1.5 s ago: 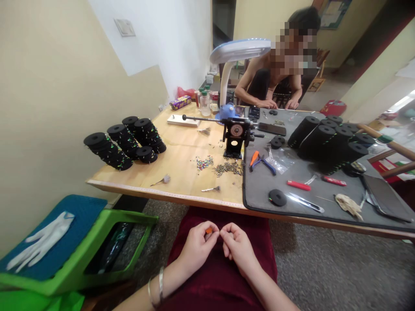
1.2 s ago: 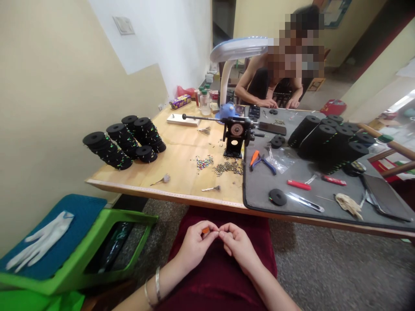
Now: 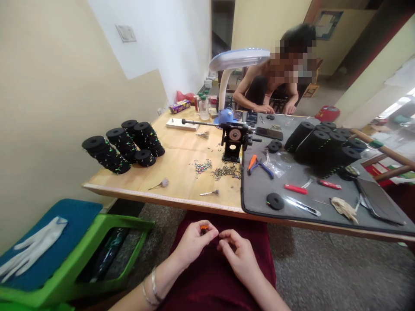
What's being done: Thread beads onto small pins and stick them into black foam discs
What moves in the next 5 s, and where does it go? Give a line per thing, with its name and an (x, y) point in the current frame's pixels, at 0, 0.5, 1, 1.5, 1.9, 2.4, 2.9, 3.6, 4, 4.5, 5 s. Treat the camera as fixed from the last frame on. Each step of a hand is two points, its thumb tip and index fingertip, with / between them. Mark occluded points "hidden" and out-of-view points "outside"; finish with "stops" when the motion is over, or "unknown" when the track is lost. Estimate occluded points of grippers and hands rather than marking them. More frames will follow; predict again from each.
orange-banded pin bundle: (204, 228) (203, 222) (196, 201) (190, 184) stops
gray pin bundle with white tail: (214, 192) (214, 192) (214, 192) (218, 209) (217, 230) (218, 232) (214, 229) (214, 229) (215, 231) (217, 234) (218, 235)
left hand: (220, 231)/(216, 236) (212, 221)/(212, 226) (202, 191)/(208, 183) (216, 212)/(216, 210) (220, 237)/(216, 235) (224, 237)/(217, 238) (222, 233)/(218, 236) (223, 234)/(218, 237) (221, 236)/(217, 238) (223, 239)/(220, 243) (224, 241)/(220, 242)
right hand: (221, 240)/(221, 239) (215, 230)/(219, 238) (227, 223)/(228, 229) (231, 224)/(233, 232) (224, 227)/(226, 235) (219, 230)/(223, 237) (222, 230)/(225, 241) (219, 237)/(221, 248) (220, 233)/(223, 244) (221, 232)/(224, 239) (228, 227)/(228, 233)

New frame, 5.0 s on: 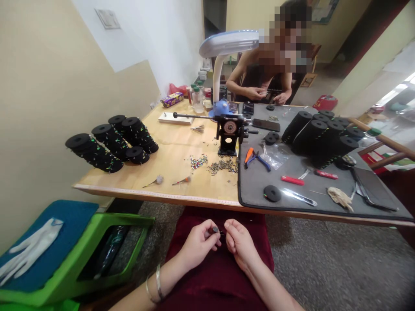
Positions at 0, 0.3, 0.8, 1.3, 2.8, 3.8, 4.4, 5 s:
gray pin bundle with white tail: (215, 230) (214, 230) (210, 230) (207, 222) (208, 210) (198, 180) stops
left hand: (222, 235)/(218, 236) (222, 234)/(218, 235) (220, 233)/(219, 238) (214, 222)/(216, 225) (215, 209)/(215, 215) (219, 182)/(224, 184) (218, 197)/(220, 201) (216, 223)/(218, 226)
right hand: (226, 221)/(226, 227) (225, 221)/(226, 229) (221, 225)/(224, 231) (218, 242)/(221, 245) (218, 222)/(224, 228) (237, 217)/(237, 223) (236, 218)/(236, 225) (216, 230)/(219, 238)

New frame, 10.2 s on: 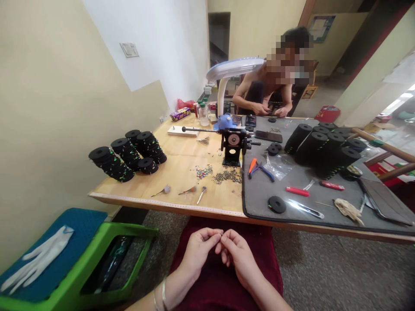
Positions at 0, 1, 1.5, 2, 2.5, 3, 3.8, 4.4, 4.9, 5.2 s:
gray pin bundle with white tail: (204, 190) (204, 190) (204, 190) (204, 190) (204, 190) (206, 190) (220, 233) (224, 235) (223, 234) (219, 234)
left hand: (222, 234)/(222, 234) (218, 227)/(215, 235) (210, 221)/(201, 227) (226, 236)/(226, 244) (220, 235)/(219, 244) (203, 193)/(205, 185) (225, 238)/(220, 238) (228, 239)/(222, 241) stops
right hand: (221, 234)/(224, 243) (222, 241)/(221, 248) (244, 232)/(238, 231) (243, 237)/(237, 224) (223, 244)/(223, 252) (236, 228)/(238, 238) (227, 232)/(230, 241) (224, 235)/(226, 241) (225, 233)/(229, 240) (227, 233)/(229, 242)

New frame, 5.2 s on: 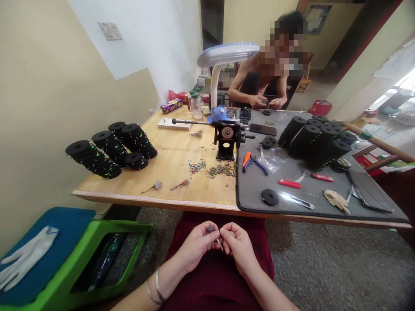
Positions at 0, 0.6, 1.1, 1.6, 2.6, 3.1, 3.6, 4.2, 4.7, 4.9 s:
gray pin bundle with white tail: (212, 228) (210, 227) (211, 229) (213, 232) (205, 222) (204, 227) (203, 224) (207, 196) (206, 189) (206, 189)
left hand: (222, 231)/(217, 234) (220, 230)/(216, 234) (220, 231)/(216, 234) (222, 236)/(218, 239) (211, 220)/(213, 223) (219, 231)/(218, 232) (219, 225)/(215, 231) (210, 198)/(212, 197) (184, 184)/(188, 176) (181, 186)/(185, 181)
right hand: (221, 227)/(223, 235) (217, 234)/(220, 245) (219, 231)/(222, 241) (223, 227)/(225, 235) (224, 240)/(226, 243) (220, 234)/(224, 241) (222, 224)/(219, 221) (227, 217)/(231, 225) stops

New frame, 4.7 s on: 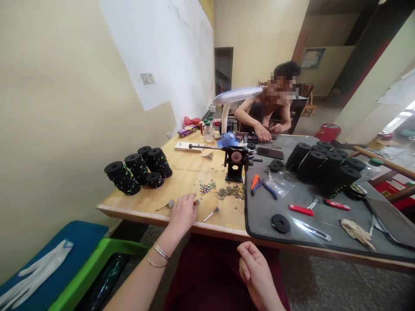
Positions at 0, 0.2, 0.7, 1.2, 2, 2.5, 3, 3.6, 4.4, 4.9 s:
orange-banded pin bundle: (194, 202) (194, 201) (216, 257) (218, 260) (210, 255) (210, 255) (213, 260) (215, 259) (206, 246) (203, 255)
left hand: (195, 204)/(199, 197) (192, 206)/(196, 201) (224, 262)/(221, 263) (226, 263)/(222, 267) (222, 257)/(218, 262) (222, 257)/(218, 262) (224, 262)/(220, 268) (226, 265)/(225, 270) (215, 245)/(217, 247) (216, 258)/(217, 261)
right hand: (240, 244)/(241, 253) (239, 244)/(239, 254) (225, 252)/(228, 262) (222, 256)/(226, 264) (223, 260)/(227, 272) (224, 257)/(228, 269) (224, 255)/(226, 264) (230, 250)/(231, 260) (226, 272)/(229, 275) (228, 258)/(232, 268)

